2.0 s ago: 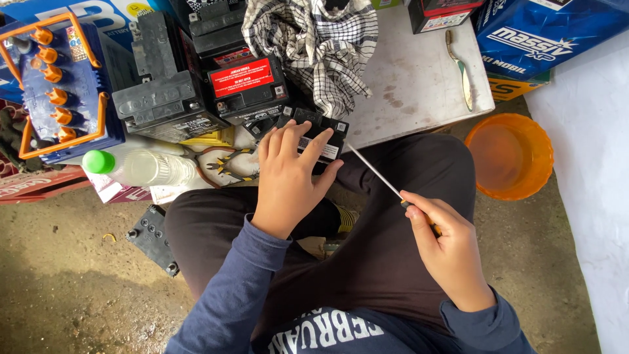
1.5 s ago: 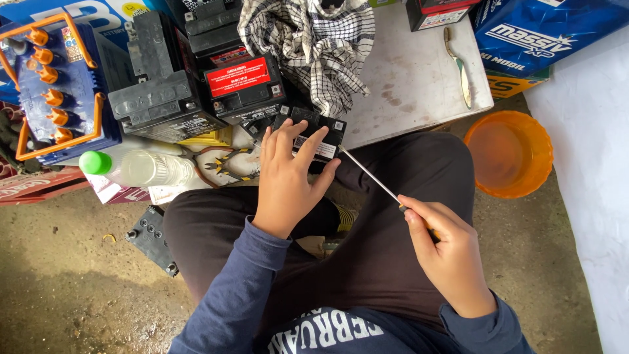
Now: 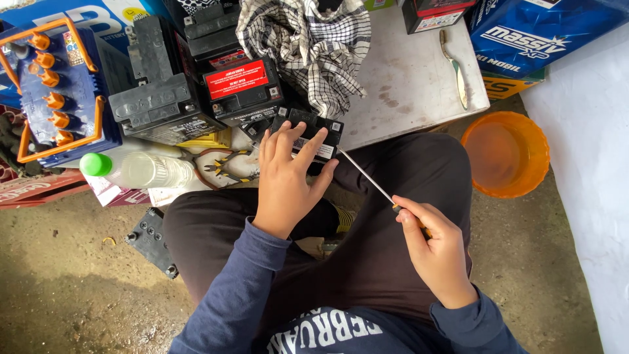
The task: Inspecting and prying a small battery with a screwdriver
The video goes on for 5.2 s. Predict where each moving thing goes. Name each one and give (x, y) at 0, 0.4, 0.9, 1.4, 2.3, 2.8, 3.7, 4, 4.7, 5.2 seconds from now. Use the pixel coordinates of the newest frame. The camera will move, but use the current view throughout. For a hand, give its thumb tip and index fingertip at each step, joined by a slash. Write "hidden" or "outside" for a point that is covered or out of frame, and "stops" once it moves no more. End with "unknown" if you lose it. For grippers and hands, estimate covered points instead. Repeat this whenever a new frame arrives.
screwdriver with black and orange handle: (387, 199) (388, 199) (388, 198) (378, 195) (389, 202) (383, 201) (380, 194) (378, 190) (378, 191) (398, 169)
black battery cap strip: hidden hidden hidden hidden hidden hidden (320, 134) (316, 131) (302, 124) (264, 113)
left hand: (332, 162)/(323, 129) (329, 157)/(323, 130) (325, 150)/(325, 132) (324, 149)/(324, 130) (319, 149)/(324, 132) (319, 150)/(324, 132) (317, 141)/(315, 127) (314, 140)/(313, 123) (297, 131)/(294, 115) (263, 125)/(256, 108)
right hand: (401, 217)/(395, 201) (400, 218)/(395, 201) (399, 218)/(394, 200) (391, 215)/(384, 197) (400, 220)/(395, 201) (395, 217)/(390, 199) (392, 213)/(388, 195) (390, 212)/(386, 194) (389, 211)/(385, 194) (410, 190)/(404, 175)

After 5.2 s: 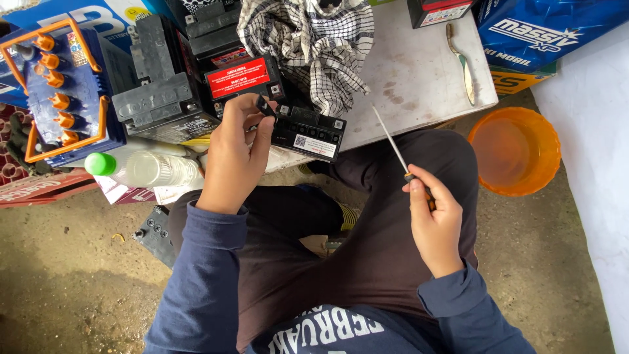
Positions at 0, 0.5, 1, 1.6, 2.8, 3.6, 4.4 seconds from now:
screwdriver with black and orange handle: (403, 164) (407, 123) (420, 88) (418, 82) stops
black battery cap strip: (266, 107) (270, 106) (264, 107) (268, 113) (309, 129) stops
left hand: (265, 120)/(258, 102) (273, 117)/(272, 105) (263, 118)/(260, 106) (271, 119)/(269, 103) (295, 136)/(305, 122) (306, 143)/(305, 120) (280, 122)/(270, 112)
right hand: (415, 185)/(409, 170) (412, 139)/(410, 125) (421, 104)/(426, 92) (414, 107)/(420, 87) (334, 149)/(323, 130) (344, 148)/(321, 131) (329, 134)/(347, 111)

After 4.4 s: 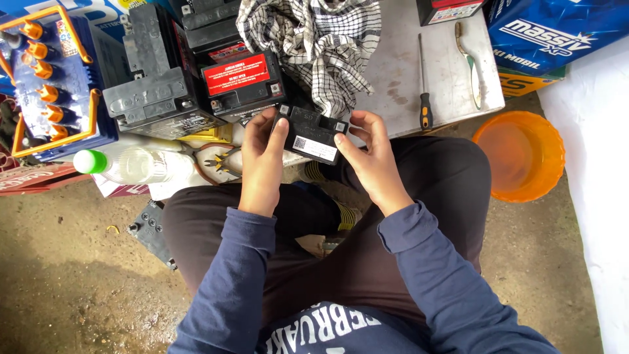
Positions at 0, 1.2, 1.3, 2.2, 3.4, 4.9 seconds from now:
small black battery with white label: (313, 136) (304, 138) (308, 138) (340, 156) (404, 33) (404, 32)
black battery cap strip: (313, 133) (307, 133) (311, 133) (343, 152) (409, 33) (409, 30)
left hand: (284, 122)/(273, 111) (287, 127)/(282, 112) (287, 129)/(282, 113) (294, 139)/(298, 119) (309, 148)/(307, 129) (325, 145)/(310, 128)
right hand: (333, 136)/(352, 113) (313, 170)/(286, 121) (313, 165)/(288, 123) (329, 173)/(331, 145) (383, 50)/(411, 22) outside

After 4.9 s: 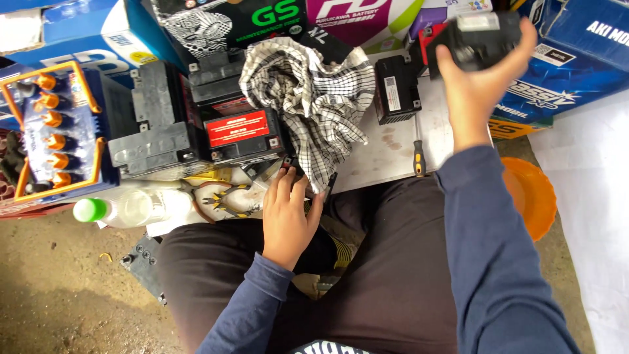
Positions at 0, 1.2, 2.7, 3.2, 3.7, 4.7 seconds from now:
dusty black battery with QR label: (477, 41) (319, 188) (301, 189) stops
green and white toothbrush: (463, 117) (463, 117) (463, 117) (468, 105) (478, 155) (321, 233)
left hand: (320, 194)/(307, 178) (314, 228)/(277, 181) (289, 221)/(256, 174) (287, 221)/(255, 176) (288, 219)/(271, 176) (293, 217)/(272, 177)
right hand: (446, 52)/(524, 23) (291, 210)/(342, 172) (414, 166)/(431, 157) (462, 128)/(477, 116) (472, 176)/(477, 159) (347, 256)/(326, 232)

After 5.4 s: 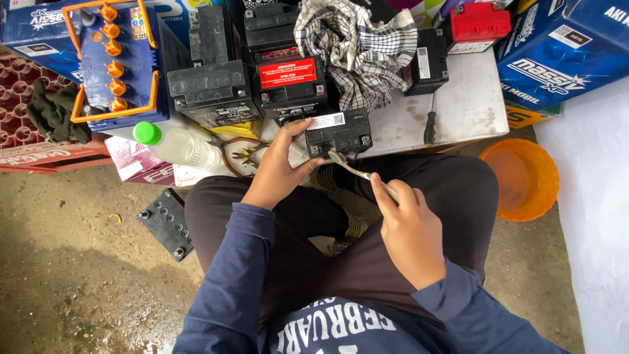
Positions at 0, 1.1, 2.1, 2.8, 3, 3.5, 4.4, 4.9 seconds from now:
green and white toothbrush: (366, 176) (387, 144) (351, 178) (329, 168) (356, 181) (363, 176) (354, 179) (360, 182)
right hand: (389, 201)/(369, 174) (398, 168)/(390, 144) (369, 197)/(356, 177) (350, 187)/(336, 168) (376, 204)/(364, 183) (382, 193)/(371, 175) (363, 201)/(359, 184) (365, 205)/(366, 183)

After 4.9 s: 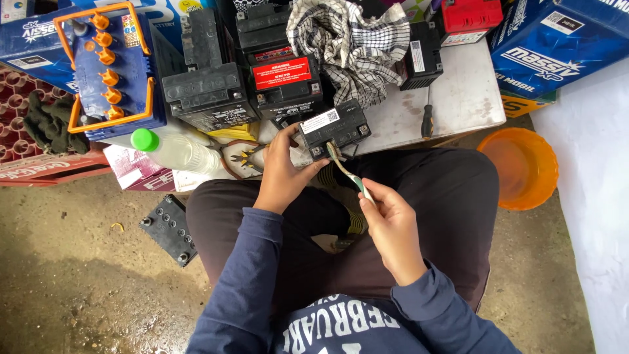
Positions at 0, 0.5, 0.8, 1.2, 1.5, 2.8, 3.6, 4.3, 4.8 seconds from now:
green and white toothbrush: (356, 181) (350, 178) (404, 180) (369, 168) (363, 181) (328, 166) (360, 176) (314, 131) (314, 128)
left hand: (327, 164)/(299, 128) (325, 164)/(297, 126) (327, 164)/(297, 128) (326, 163)/(295, 126) (325, 163)/(296, 124) (323, 164)/(296, 126) (323, 161)/(295, 122) (314, 164)/(309, 151) (313, 161)/(307, 153)
right hand: (362, 203)/(362, 181) (356, 202)/(358, 181) (405, 206)/(403, 187) (371, 192)/(371, 171) (371, 198)/(367, 178) (341, 188)/(333, 165) (370, 199)/(362, 180) (321, 156)/(325, 145) (324, 154)/(322, 148)

